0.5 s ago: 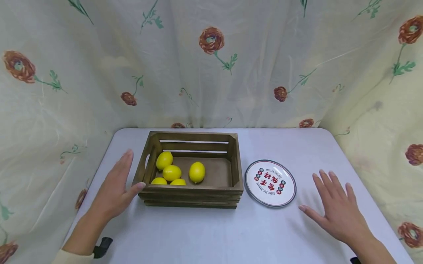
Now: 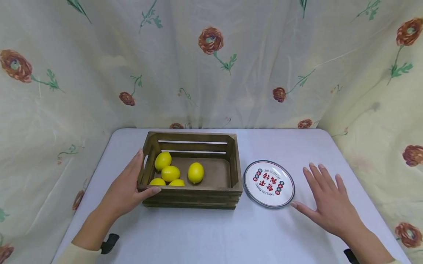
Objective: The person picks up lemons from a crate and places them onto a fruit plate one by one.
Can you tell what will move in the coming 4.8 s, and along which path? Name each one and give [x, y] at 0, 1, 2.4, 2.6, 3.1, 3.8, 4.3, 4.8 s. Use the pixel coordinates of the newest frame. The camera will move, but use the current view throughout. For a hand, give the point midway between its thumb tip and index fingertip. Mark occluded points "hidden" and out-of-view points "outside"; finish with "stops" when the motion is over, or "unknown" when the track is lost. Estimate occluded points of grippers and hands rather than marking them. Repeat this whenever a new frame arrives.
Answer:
right hand: [297, 183] [276, 171] [216, 150] [208, 153] [196, 162] [196, 172] stops

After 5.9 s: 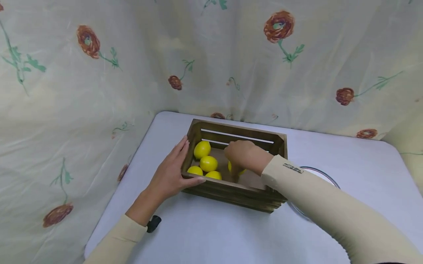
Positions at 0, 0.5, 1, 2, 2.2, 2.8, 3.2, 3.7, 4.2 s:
yellow lemon: [236, 166] [248, 154] [285, 147] [324, 183] [321, 183] [319, 181] [318, 180] [316, 179] [312, 176]
right hand: [238, 167] [250, 158] [279, 151] [318, 179] [316, 180] [314, 177] [314, 175] stops

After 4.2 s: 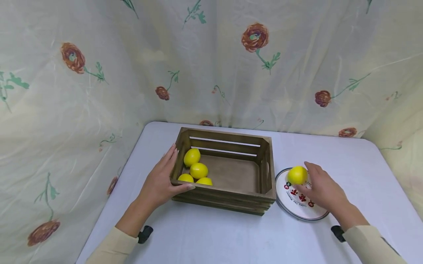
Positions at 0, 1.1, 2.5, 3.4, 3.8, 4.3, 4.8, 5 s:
yellow lemon: [199, 171] [199, 171] [199, 171] [199, 170] [203, 170] [201, 159] [211, 156] [221, 153]
right hand: [298, 173] [255, 136] [203, 161] [200, 168] [204, 169] [205, 161] [213, 158] [222, 157]

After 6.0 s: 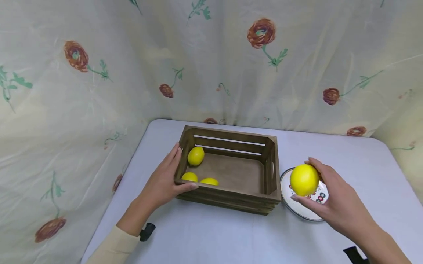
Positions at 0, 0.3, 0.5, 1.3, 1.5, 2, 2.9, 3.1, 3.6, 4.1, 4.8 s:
yellow lemon: [304, 180] [321, 182] [327, 185] [324, 191] [320, 190] [319, 187] [322, 187] stops
right hand: [298, 178] [314, 178] [321, 181] [319, 186] [316, 185] [316, 182] [316, 180] [317, 180] [315, 176] [314, 171] [307, 167]

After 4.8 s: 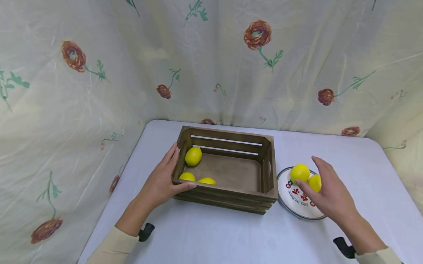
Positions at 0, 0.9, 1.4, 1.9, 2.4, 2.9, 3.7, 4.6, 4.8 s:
right hand: [303, 167] [284, 164] [272, 163] [261, 163] [249, 156] [234, 156] [217, 163] [213, 176] [213, 177]

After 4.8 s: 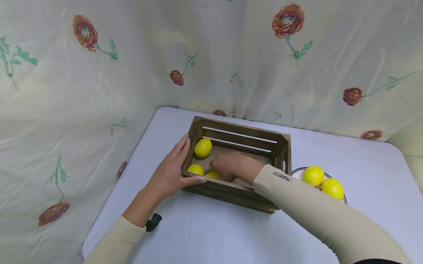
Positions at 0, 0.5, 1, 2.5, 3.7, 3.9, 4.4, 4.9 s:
yellow lemon: [213, 176] [213, 176] [213, 176] [219, 174] [219, 172] [221, 170] [235, 157] [259, 155]
right hand: [223, 172] [223, 174] [223, 175] [229, 174] [228, 172] [229, 171] [240, 158] [259, 157]

